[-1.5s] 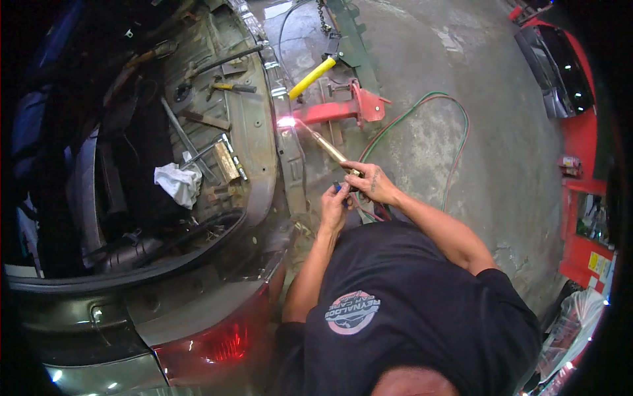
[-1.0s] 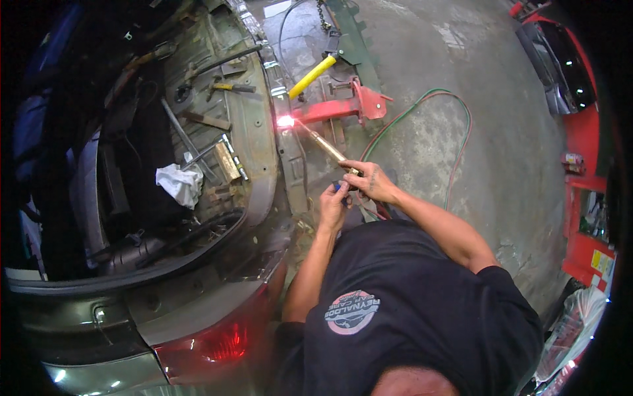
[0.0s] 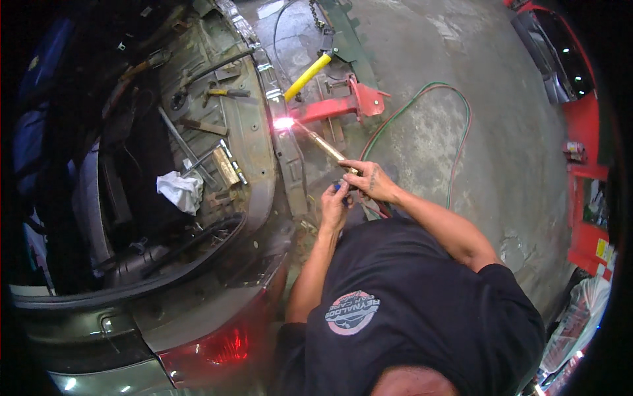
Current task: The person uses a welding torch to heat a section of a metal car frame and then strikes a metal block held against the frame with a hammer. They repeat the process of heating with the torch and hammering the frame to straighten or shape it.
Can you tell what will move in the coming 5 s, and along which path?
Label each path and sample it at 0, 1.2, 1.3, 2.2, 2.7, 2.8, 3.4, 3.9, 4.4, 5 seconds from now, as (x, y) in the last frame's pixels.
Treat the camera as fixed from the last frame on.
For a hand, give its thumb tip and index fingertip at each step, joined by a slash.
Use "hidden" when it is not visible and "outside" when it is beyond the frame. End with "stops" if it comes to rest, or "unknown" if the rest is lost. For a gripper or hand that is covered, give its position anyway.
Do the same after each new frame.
brass welding torch with hoses: (329, 149) (324, 150) (323, 150) (322, 151) (327, 150) (330, 151) (406, 141) (404, 133) (396, 121) (396, 121)
blue lighter: (337, 187) (334, 188) (333, 188) (332, 189) (337, 189) (339, 189) (399, 151) (388, 136) (376, 134) (376, 134)
left hand: (345, 183)/(347, 184) (338, 183)/(342, 184) (337, 183)/(340, 184) (338, 183)/(341, 184) (342, 184)/(346, 184) (342, 183)/(347, 184) (406, 158)/(403, 157) (389, 149)/(383, 142) (339, 139)/(336, 139) (198, 124)/(192, 131)
right hand: (348, 177)/(343, 163) (343, 177)/(336, 163) (340, 177)/(334, 163) (340, 179)/(334, 163) (348, 179)/(341, 164) (350, 179)/(343, 163) (411, 158)/(412, 149) (413, 137)/(410, 139) (364, 118)/(360, 111) (241, 61)/(237, 56)

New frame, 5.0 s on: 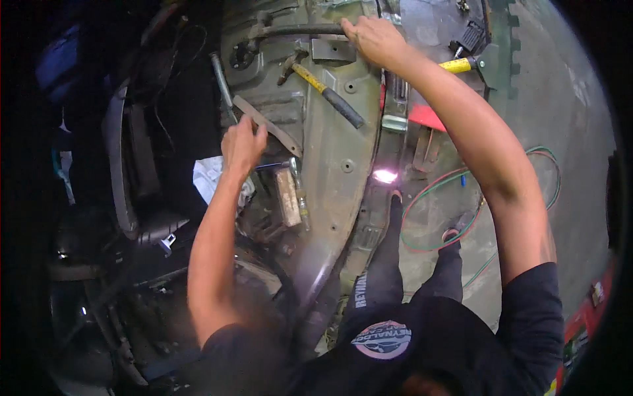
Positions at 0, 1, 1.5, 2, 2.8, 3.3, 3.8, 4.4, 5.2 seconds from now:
large ball-peen hammer: (297, 30) (453, 236) (394, 215) (484, 248) (412, 224) (520, 269) (439, 216) (474, 219) (439, 201)
brass-colored metal block: (288, 197) (383, 225) (382, 196) (376, 195) (380, 196) (374, 193) (387, 186) (388, 174) (390, 172)
left hand: (261, 122)/(251, 125) (360, 238)/(364, 210) (359, 206)/(362, 188) (352, 205)/(353, 193) (357, 206)/(359, 193) (351, 200)/(354, 188) (361, 194)/(365, 184) (362, 181)/(365, 168) (363, 177)/(369, 165)
right hand: (356, 40)/(351, 28) (447, 272)/(448, 264) (400, 262)/(403, 252) (477, 261)/(475, 258) (412, 261)/(414, 251) (505, 268)/(507, 264) (428, 246)/(431, 238) (460, 246)/(463, 240) (424, 233)/(428, 228)

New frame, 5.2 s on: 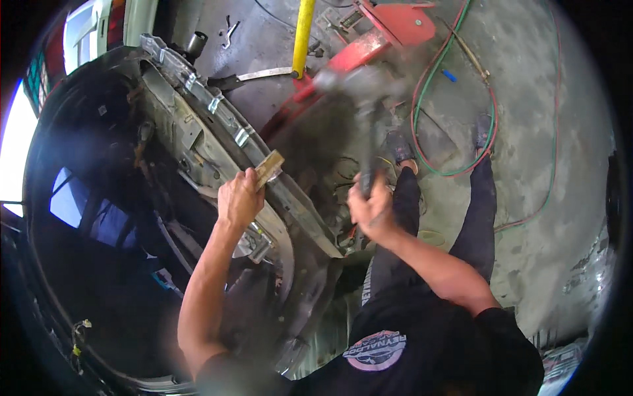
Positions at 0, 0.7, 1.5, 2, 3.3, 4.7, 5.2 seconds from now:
large ball-peen hammer: (367, 139) (317, 160) (331, 106) (406, 105) (352, 151) (428, 110) (391, 150)
brass-colored metal block: (267, 169) (257, 156) (239, 141) (261, 160) (255, 149) (260, 155) (229, 156)
left hand: (259, 188)/(252, 178) (249, 176)/(240, 168) (234, 158)/(221, 153) (251, 179)/(243, 170) (244, 168)/(235, 158) (250, 172)/(241, 162) (221, 177)/(211, 171)
right hand: (352, 192)/(358, 182) (335, 201)/(338, 190) (337, 155)/(339, 142) (365, 148)/(370, 139) (362, 197)/(361, 185) (384, 145)/(390, 138) (389, 192)/(390, 179)

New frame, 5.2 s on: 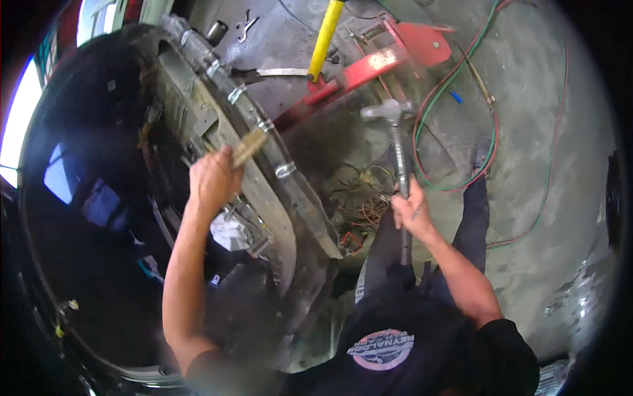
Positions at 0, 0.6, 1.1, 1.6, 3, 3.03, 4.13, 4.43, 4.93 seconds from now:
large ball-peen hammer: (401, 160) (409, 186) (391, 206) (400, 199) (280, 120) (276, 129) (237, 178) stops
brass-colored metal block: (248, 147) (227, 183) (241, 188) (232, 166) (234, 168) (234, 168) (223, 179) stops
left hand: (237, 167)/(228, 160) (235, 189)/(227, 195) (249, 190)/(234, 196) (242, 172)/(225, 178) (241, 170)/(231, 175) (241, 171)/(231, 176) (270, 150)/(267, 145) (462, 128)/(454, 123) (458, 106)/(450, 101)
right hand: (396, 199)/(397, 187) (408, 220)/(411, 214) (398, 239)/(398, 229) (398, 232)/(402, 223) (304, 153)/(302, 133) (292, 155)/(291, 136) (378, 138)/(373, 127) (498, 118)/(499, 109) (489, 112)/(493, 106)

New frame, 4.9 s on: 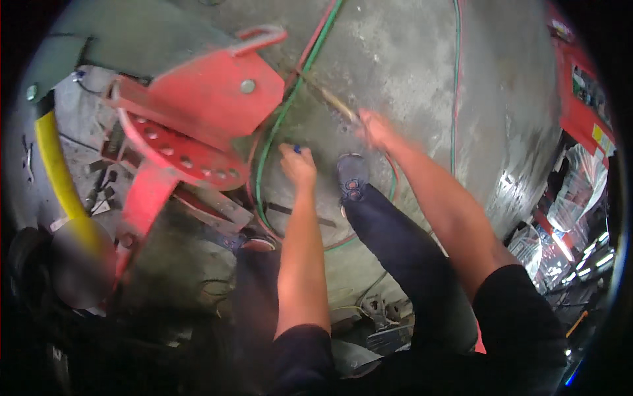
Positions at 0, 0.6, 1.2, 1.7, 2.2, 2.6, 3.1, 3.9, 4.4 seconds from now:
brass welding torch with hoses: (338, 105) (497, 233) (539, 286) hidden hidden hidden hidden hidden hidden
blue lighter: (298, 149) (373, 358) outside hidden hidden hidden hidden hidden hidden
left hand: (304, 150)/(288, 148) (375, 358)/(360, 339) outside unknown
right hand: (355, 132)/(357, 119) (477, 259)/(478, 232) (535, 273)/(539, 262) unknown

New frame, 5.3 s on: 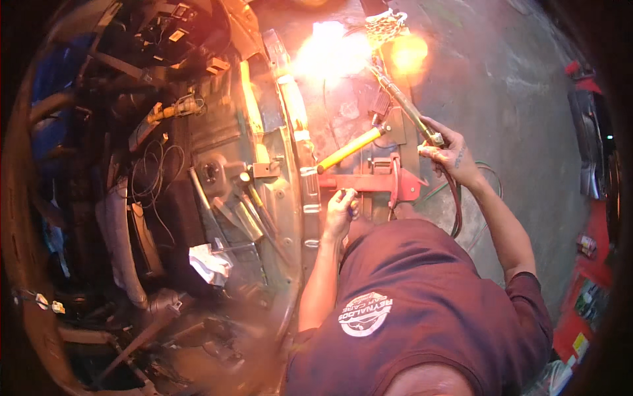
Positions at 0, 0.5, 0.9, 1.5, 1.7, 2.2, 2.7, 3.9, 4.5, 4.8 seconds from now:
brass welding torch with hoses: (408, 106) (367, 125) (350, 129) (332, 127) (329, 126) (326, 126) (326, 126) (325, 129) (329, 129) (324, 125)
blue lighter: (350, 205) (350, 206) (360, 203) (355, 185) (355, 183) (344, 168) (342, 170) (335, 196) (352, 360) hidden
left hand: (351, 190)/(353, 193) (357, 197)/(357, 202) (365, 194)/(366, 196) (354, 170)/(358, 171) (349, 166)/(355, 163) (345, 157)/(348, 153) (343, 158)/(348, 154) (344, 191)/(348, 191) (374, 363)/(396, 355) (322, 387)/(339, 385)
right hand: (424, 153)/(421, 121) (383, 153)/(383, 153) (367, 152)/(360, 141) (352, 149)/(347, 137) (348, 148)/(344, 137) (346, 155)/(340, 134) (348, 154)/(339, 136) (347, 159)/(336, 139) (346, 155)/(336, 137) (343, 154)/(333, 135)

